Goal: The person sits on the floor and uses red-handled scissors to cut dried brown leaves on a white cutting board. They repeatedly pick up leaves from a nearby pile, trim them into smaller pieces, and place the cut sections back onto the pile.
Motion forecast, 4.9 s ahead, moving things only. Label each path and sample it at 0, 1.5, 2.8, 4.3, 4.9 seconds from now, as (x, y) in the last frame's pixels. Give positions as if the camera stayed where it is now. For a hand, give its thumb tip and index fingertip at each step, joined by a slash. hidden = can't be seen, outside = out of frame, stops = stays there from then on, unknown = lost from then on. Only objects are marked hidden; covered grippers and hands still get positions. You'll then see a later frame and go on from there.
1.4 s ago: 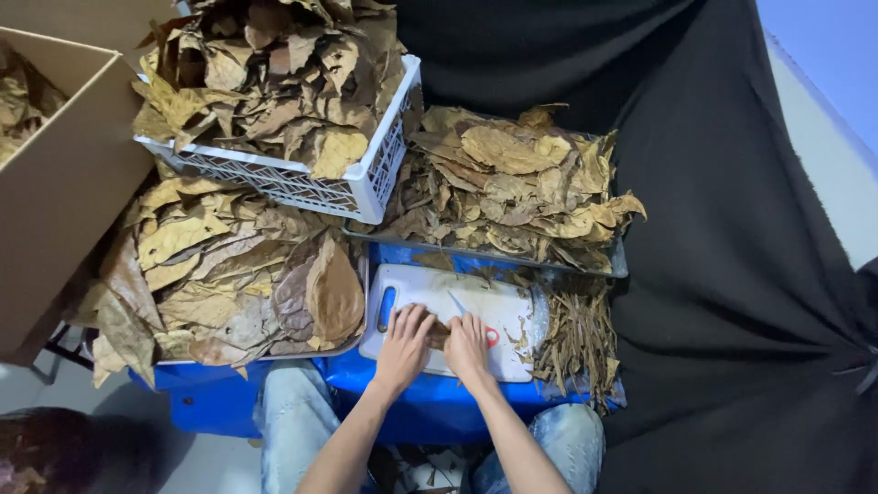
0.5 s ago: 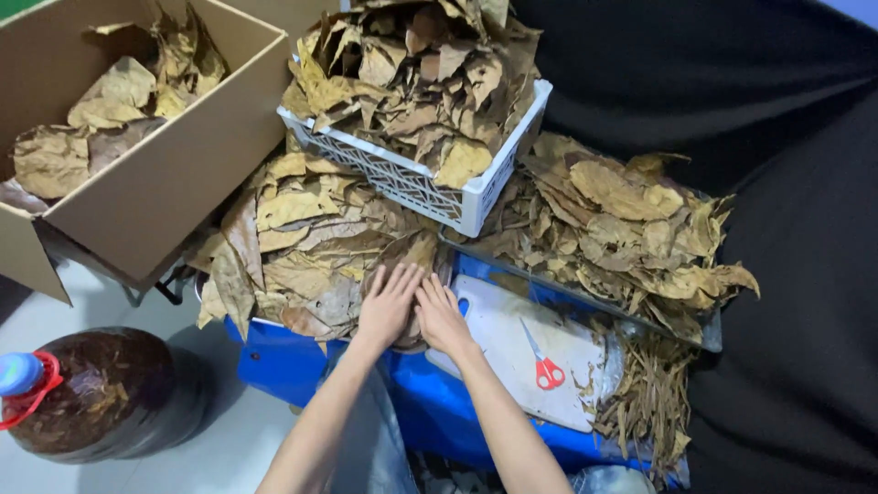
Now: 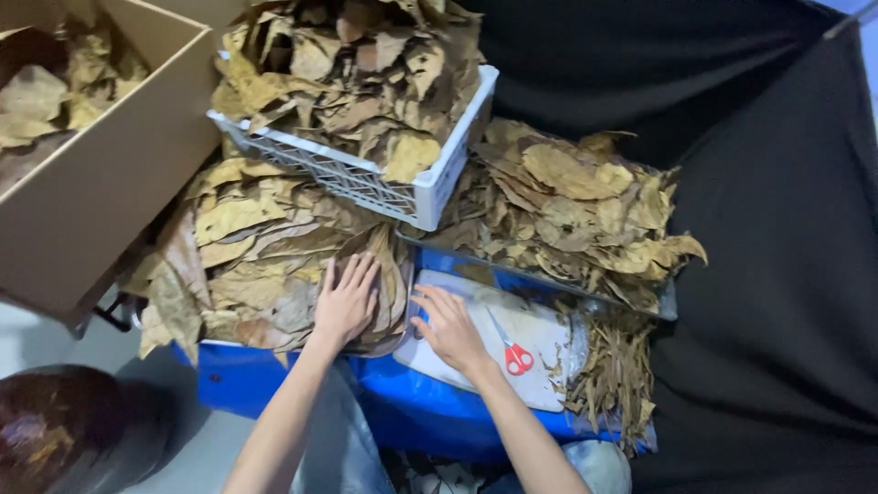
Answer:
broad tan leaf: (576, 173) (612, 147) (542, 336) (551, 332) (551, 332)
grayish-brown pointed leaf: hidden (460, 293) (460, 293) (472, 332) (469, 328)
left hand: (374, 292)/(377, 262) (532, 254)/(551, 226) (484, 398)/(495, 371) (443, 347)/(432, 316) (454, 351)/(445, 321)
right hand: (411, 320)/(412, 298) (658, 181)/(659, 160) (504, 367)/(510, 357) (473, 356)/(453, 344) (463, 358)/(465, 328)

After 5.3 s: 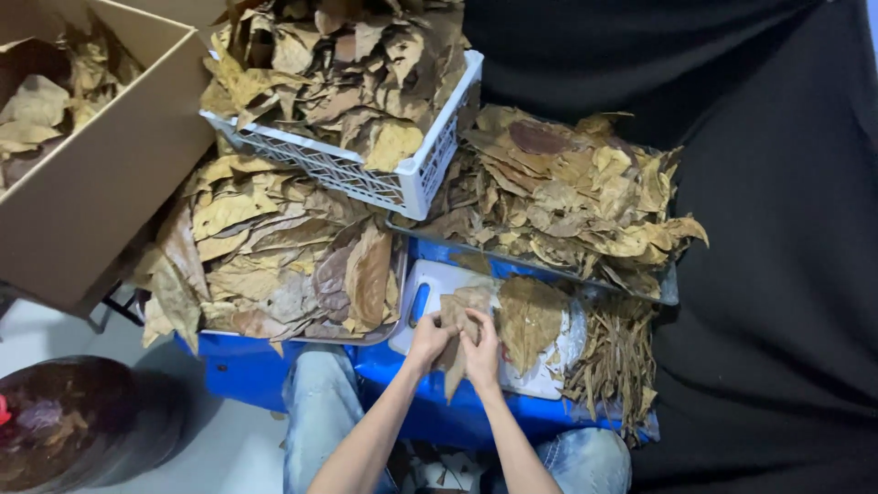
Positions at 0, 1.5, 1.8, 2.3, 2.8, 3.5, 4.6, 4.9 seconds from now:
red-handled scissors: (521, 342) (521, 342) (521, 342) (521, 342) (523, 332) (526, 370) (501, 356) (500, 355)
broad tan leaf: (530, 318) (530, 318) (535, 310) (510, 303) (467, 321) (446, 338) stops
grayish-brown pointed leaf: (461, 328) (339, 253) stops
left hand: (467, 326)/(459, 317) (345, 248)/(347, 223) (428, 301)/(438, 292) (475, 337)/(481, 320) (475, 357)/(474, 338) (482, 358)/(483, 324) (474, 362)/(484, 330) (474, 361)/(483, 333)
right hand: (461, 335)/(466, 309) (497, 296)/(492, 287) (527, 330)/(537, 322) (493, 345)/(491, 339) (527, 347)/(531, 331) (522, 377)/(520, 380) (498, 369)/(504, 369) (495, 370)/(503, 366)

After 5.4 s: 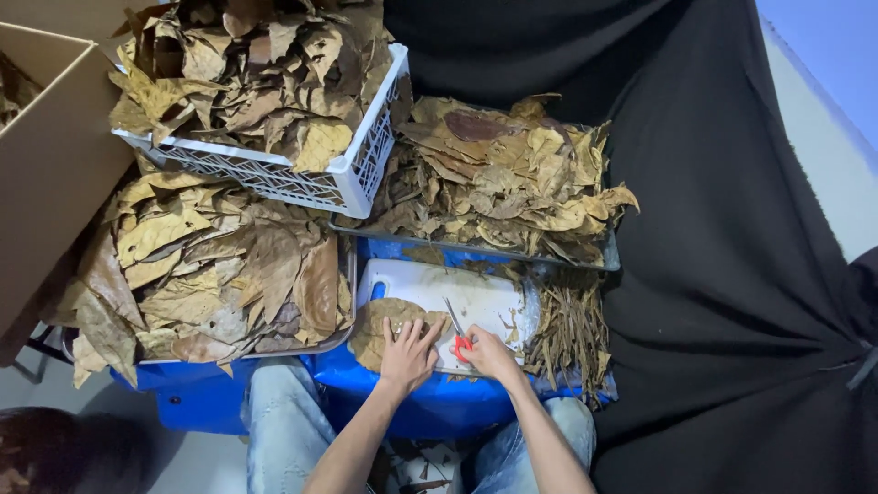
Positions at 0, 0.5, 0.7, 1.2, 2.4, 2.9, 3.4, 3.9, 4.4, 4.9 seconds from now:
red-handled scissors: (460, 336) (491, 319) (485, 325) hidden (491, 325) (484, 361) (468, 359) stops
broad tan leaf: (392, 328) (420, 296) (421, 297) (430, 294) (433, 297) (413, 295) stops
left hand: (431, 351)/(444, 319) (429, 353)/(432, 341) (434, 347)/(428, 341) (434, 348)/(436, 327) (434, 354)/(434, 331) (436, 362)/(434, 328) (435, 364)/(436, 331) stops
right hand: (456, 351)/(466, 348) (486, 333)/(494, 324) (484, 339)/(491, 320) (476, 318)/(473, 321) (491, 336)/(498, 332) (493, 371)/(486, 367) (474, 374)/(477, 362) stops

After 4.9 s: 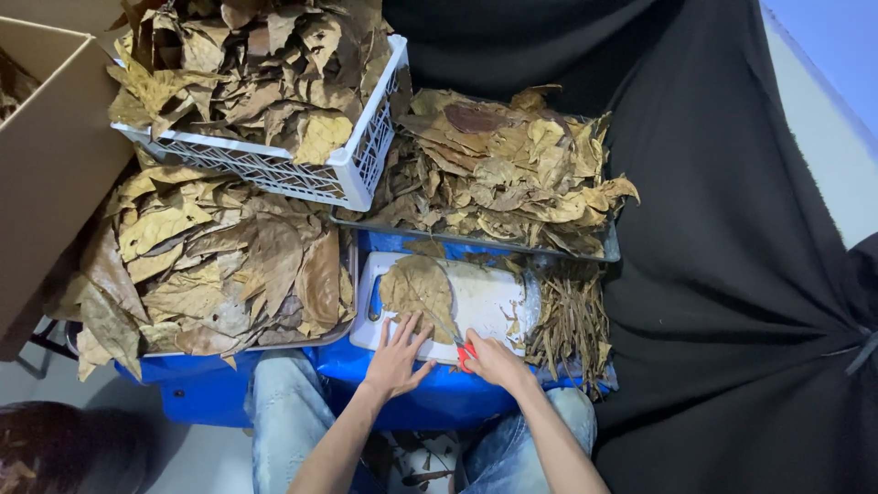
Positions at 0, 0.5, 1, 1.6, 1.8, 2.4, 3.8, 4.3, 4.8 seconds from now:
red-handled scissors: (461, 349) (457, 346) (457, 344) (450, 337) (451, 337) (457, 338) (465, 339) (466, 331) (455, 325)
right hand: (467, 365)/(471, 350) (459, 362)/(468, 347) (461, 360)/(466, 347) (455, 351)/(468, 344) (456, 352)/(467, 345) (456, 347)/(464, 326) (462, 347)/(474, 337) (466, 338)/(471, 333) (453, 332)/(461, 328)

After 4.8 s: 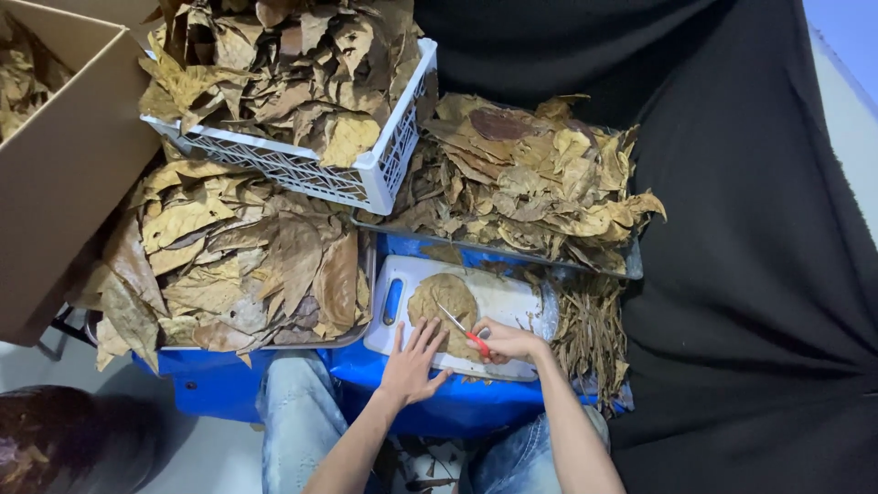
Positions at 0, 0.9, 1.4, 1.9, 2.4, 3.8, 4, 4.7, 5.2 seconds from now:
red-handled scissors: (468, 335) (466, 333) (458, 332) (459, 334) (457, 328) (507, 310) (512, 314) stops
broad tan leaf: (444, 312) (443, 318) (445, 316) (446, 316) (448, 320) (445, 340) (446, 338) (442, 332) (441, 330)
right hand: (466, 342)/(473, 338) (465, 339)/(471, 338) (458, 345)/(470, 335) (460, 347)/(466, 337) (463, 340)/(466, 332) (504, 323)/(505, 311) (512, 328)/(509, 313) (475, 325)/(487, 317) (485, 331)/(477, 326)

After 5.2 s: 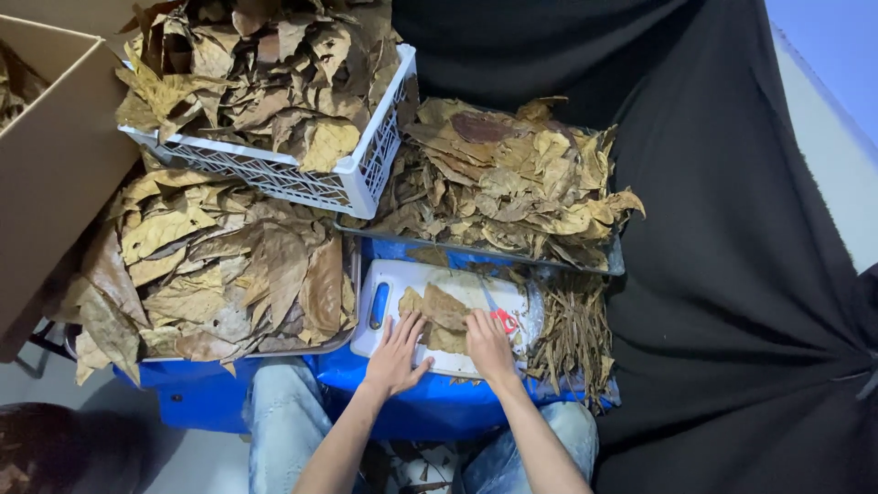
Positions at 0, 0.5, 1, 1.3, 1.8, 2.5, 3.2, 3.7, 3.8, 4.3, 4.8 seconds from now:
red-handled scissors: (501, 318) (501, 318) (499, 313) (506, 322) (495, 379) (493, 377) (482, 359) (477, 357) (478, 356) (467, 349) (464, 347)
broad tan leaf: (429, 328) (434, 325) (425, 318) (415, 313) (411, 311) (408, 309) (406, 306) (408, 305) (408, 305) (411, 307) (415, 308)
tan half leaf: (446, 307) (454, 288) stops
left hand: (431, 361)/(424, 320) (431, 360)/(422, 325) (432, 363)/(433, 328) (432, 358)/(426, 324) (431, 360)/(432, 327) (431, 346)/(432, 328) (429, 333)/(430, 331) (428, 336)/(429, 330) (430, 341)/(429, 330) (431, 350)/(436, 327) (431, 351)/(434, 325)
right hand: (473, 328)/(465, 323) (493, 321)/(496, 303) (494, 327)/(504, 321) (508, 339)/(512, 322) (499, 383)/(498, 381) (492, 378)/(497, 377) (481, 365)/(486, 362) (484, 370)/(485, 360) (489, 366)/(485, 357) (478, 356)/(475, 348) (477, 359)/(476, 349)

